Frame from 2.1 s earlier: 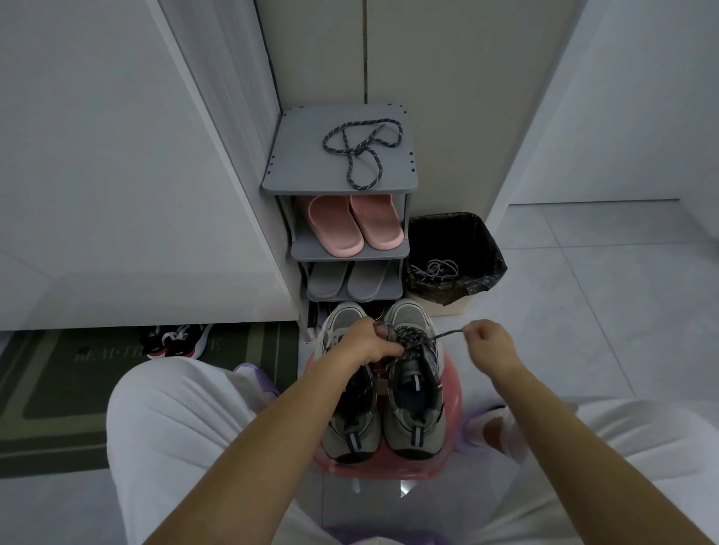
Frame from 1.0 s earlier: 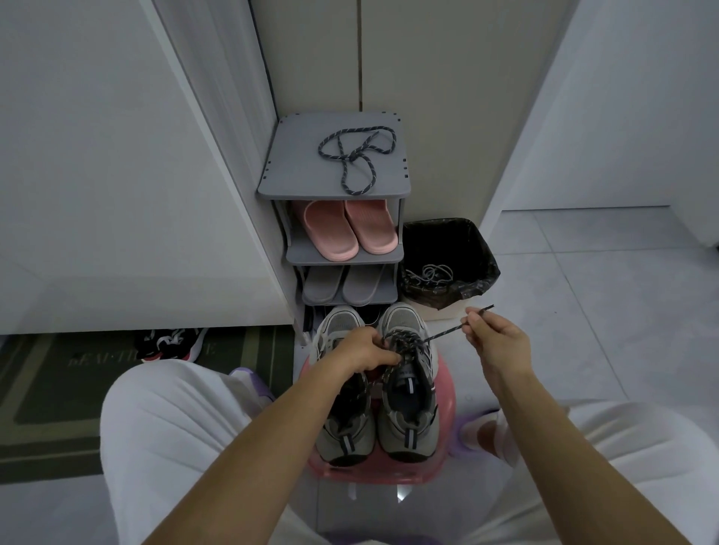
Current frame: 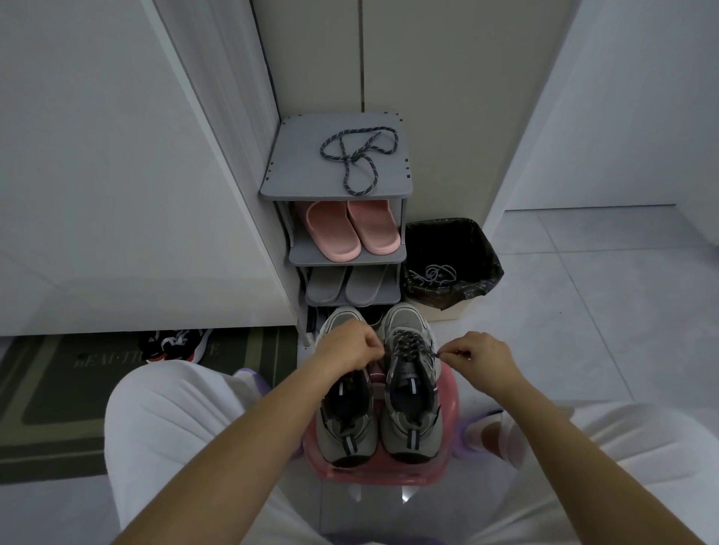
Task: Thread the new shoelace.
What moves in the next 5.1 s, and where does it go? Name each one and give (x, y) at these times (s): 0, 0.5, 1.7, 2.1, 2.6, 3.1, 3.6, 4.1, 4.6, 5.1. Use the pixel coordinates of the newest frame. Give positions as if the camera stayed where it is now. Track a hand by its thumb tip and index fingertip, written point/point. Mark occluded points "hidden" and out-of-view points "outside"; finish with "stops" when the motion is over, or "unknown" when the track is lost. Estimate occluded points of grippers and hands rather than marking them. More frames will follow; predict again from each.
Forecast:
black-and-white speckled shoelace: (409, 347) (419, 346) (406, 348) (405, 350) (415, 345) (407, 350) (406, 349) (398, 345) (396, 334) (392, 333)
left hand: (384, 351)/(384, 352) (418, 364)/(416, 351) (366, 361)/(366, 373) (382, 366)/(370, 348) (418, 365)/(410, 355) (387, 375)/(385, 375) (369, 393)/(369, 390) (372, 357)/(367, 349) (368, 320)/(372, 326) (379, 347)/(374, 352)
right hand: (442, 352)/(437, 351) (434, 347)/(429, 345) (423, 379)/(424, 374) (419, 369)/(425, 368) (417, 370)/(426, 371) (418, 372)/(432, 352) (421, 372)/(428, 358) (412, 347)/(418, 338) (390, 315)/(396, 324) (396, 318)/(403, 312)

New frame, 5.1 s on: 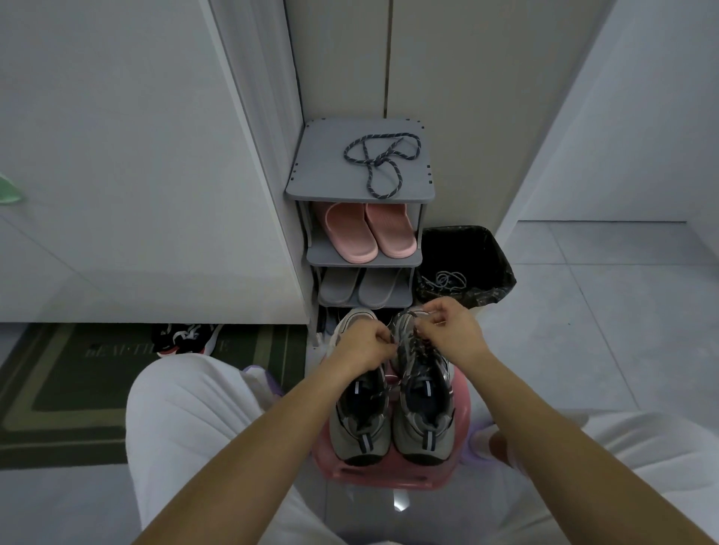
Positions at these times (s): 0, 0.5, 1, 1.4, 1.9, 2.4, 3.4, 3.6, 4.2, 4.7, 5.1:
black-and-white speckled shoelace: (410, 335) (417, 343) (413, 343) (414, 343) (413, 342) (414, 342) (428, 353) (431, 359) (423, 352) (427, 359) (427, 359)
left hand: (396, 348)/(392, 353) (409, 347)/(405, 354) (404, 348)/(399, 359) (406, 349)/(402, 355) (404, 346)/(400, 355) (404, 350)/(399, 359) (422, 364)/(403, 343) (420, 366)/(405, 349) (404, 343)/(403, 346) (360, 233)/(360, 239) (384, 192)/(378, 172)
right hand: (415, 320)/(422, 314) (423, 363)/(417, 359) (420, 364)/(414, 357) (420, 365)/(415, 359) (421, 363)/(416, 357) (419, 367)/(415, 365) (494, 357)/(481, 356) (504, 358)/(505, 359) (438, 354)/(442, 359) (409, 213)/(409, 203) (388, 179)/(388, 178)

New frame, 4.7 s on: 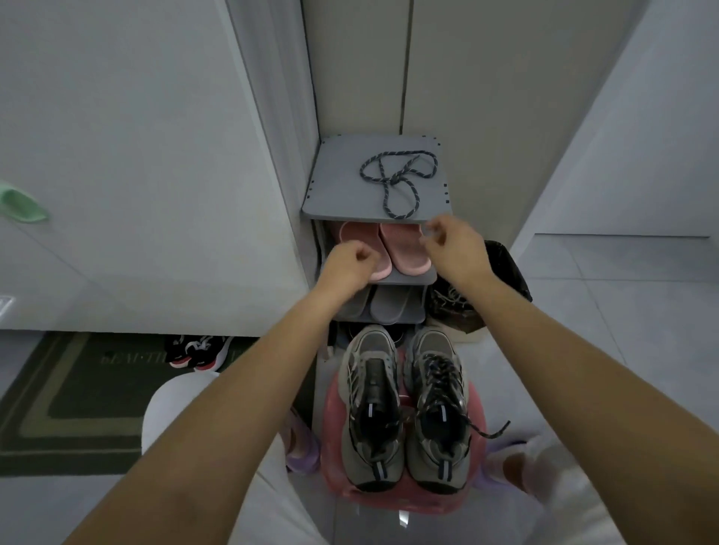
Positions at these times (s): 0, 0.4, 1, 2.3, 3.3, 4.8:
black-and-white speckled shoelace: (397, 178) (399, 171) (450, 152) (401, 327) (389, 354) (393, 353)
left hand: (377, 254)/(377, 260) (402, 213)/(395, 192) (323, 146)/(331, 159) (382, 306)/(386, 319) (381, 360)/(379, 357) (378, 359)/(379, 355)
right hand: (426, 235)/(427, 225) (405, 200)/(405, 198) (518, 162)/(514, 169) (405, 341)/(408, 345) (390, 349)/(401, 355) (392, 356)/(394, 360)

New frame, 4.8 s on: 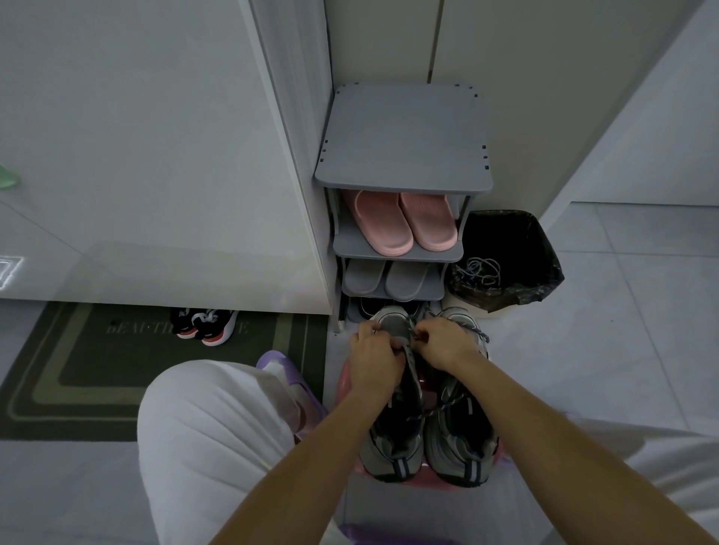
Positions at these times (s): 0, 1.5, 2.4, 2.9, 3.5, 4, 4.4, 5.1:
black-and-white speckled shoelace: (413, 337) (393, 347) (373, 339) (424, 328) (364, 334) (386, 345) (397, 345) (389, 343)
left hand: (398, 344)/(398, 339) (345, 337)/(339, 336) (304, 321)/(296, 328) (386, 338)/(394, 326) (323, 317)/(321, 323) (373, 345)/(369, 337) (387, 340)/(379, 346) (380, 354)/(377, 347)
right hand: (412, 342)/(415, 345) (410, 356)/(414, 361) (410, 357)/(413, 365) (413, 357)/(409, 356) (412, 356)/(409, 359) (412, 356)/(411, 356) (414, 356)/(411, 357) (395, 336)/(397, 336)

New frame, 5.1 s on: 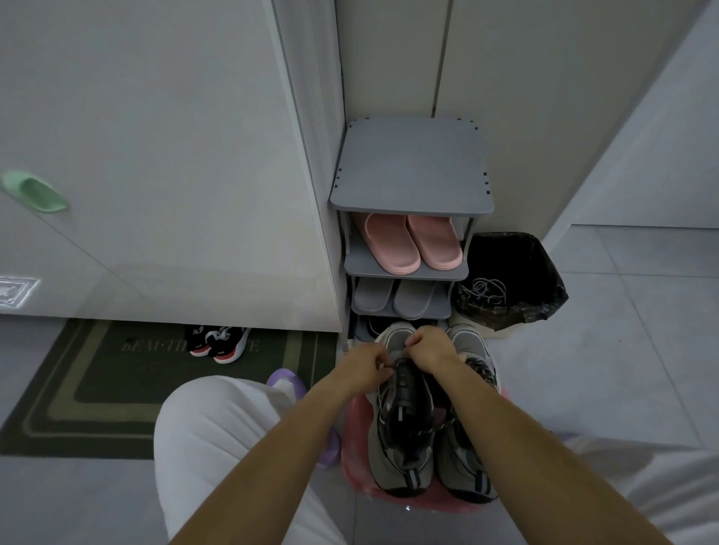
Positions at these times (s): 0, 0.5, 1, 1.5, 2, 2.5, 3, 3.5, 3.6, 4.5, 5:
black-and-white speckled shoelace: (399, 357) (414, 321) (421, 277) (428, 286) (395, 335) (403, 337) (385, 352) (393, 357) stops
left hand: (390, 368)/(387, 362) (407, 318)/(404, 317) (372, 300)/(373, 307) (344, 335)/(339, 350) (365, 343)/(365, 351) (393, 356)/(382, 361) (378, 349)/(371, 352) (393, 340)/(388, 340) (393, 341)/(389, 340) (382, 353)/(380, 358) (387, 347)/(383, 351)
right hand: (404, 351)/(406, 351) (420, 317)/(415, 303) (431, 265)/(431, 283) (454, 274)/(450, 287) (420, 347)/(429, 337) (424, 367)/(427, 378) (419, 365)/(420, 372) (394, 368)/(402, 361) (397, 361)/(400, 360) (403, 361)/(407, 376) (399, 364)/(395, 363)

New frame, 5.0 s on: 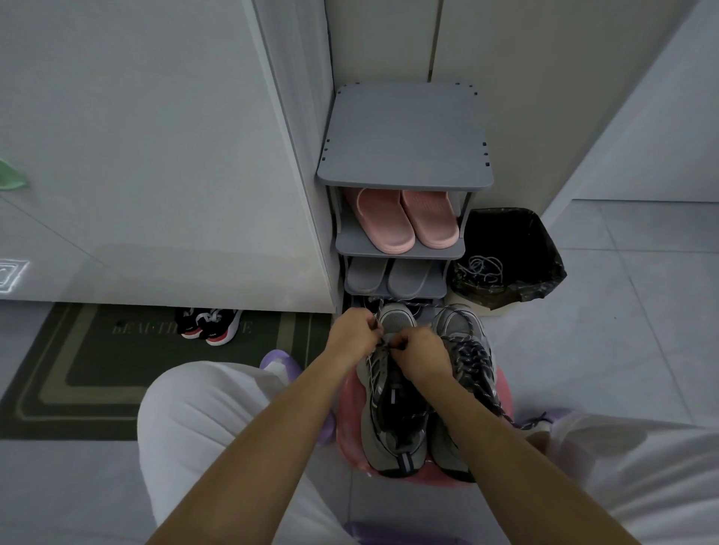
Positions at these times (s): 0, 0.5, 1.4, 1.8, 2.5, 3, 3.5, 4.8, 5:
black-and-white speckled shoelace: (385, 340) (387, 339) (392, 343) (425, 335) (398, 340) (445, 340) (393, 341) (433, 337) (437, 340)
left hand: (380, 329)/(376, 333) (385, 332)/(380, 337) (393, 340)/(381, 340) (387, 340)/(377, 336) (389, 351)/(387, 345) (388, 347)/(382, 335) (388, 348)/(380, 341) (385, 347)/(384, 350) (385, 346)/(385, 352)
right hand: (392, 347)/(388, 345) (395, 344)/(392, 337) (398, 347)/(394, 344) (455, 332)/(456, 340) (406, 335)/(404, 329) (503, 340)/(493, 341) (407, 337)/(408, 330) (470, 328)/(471, 329) (477, 337)/(476, 336)

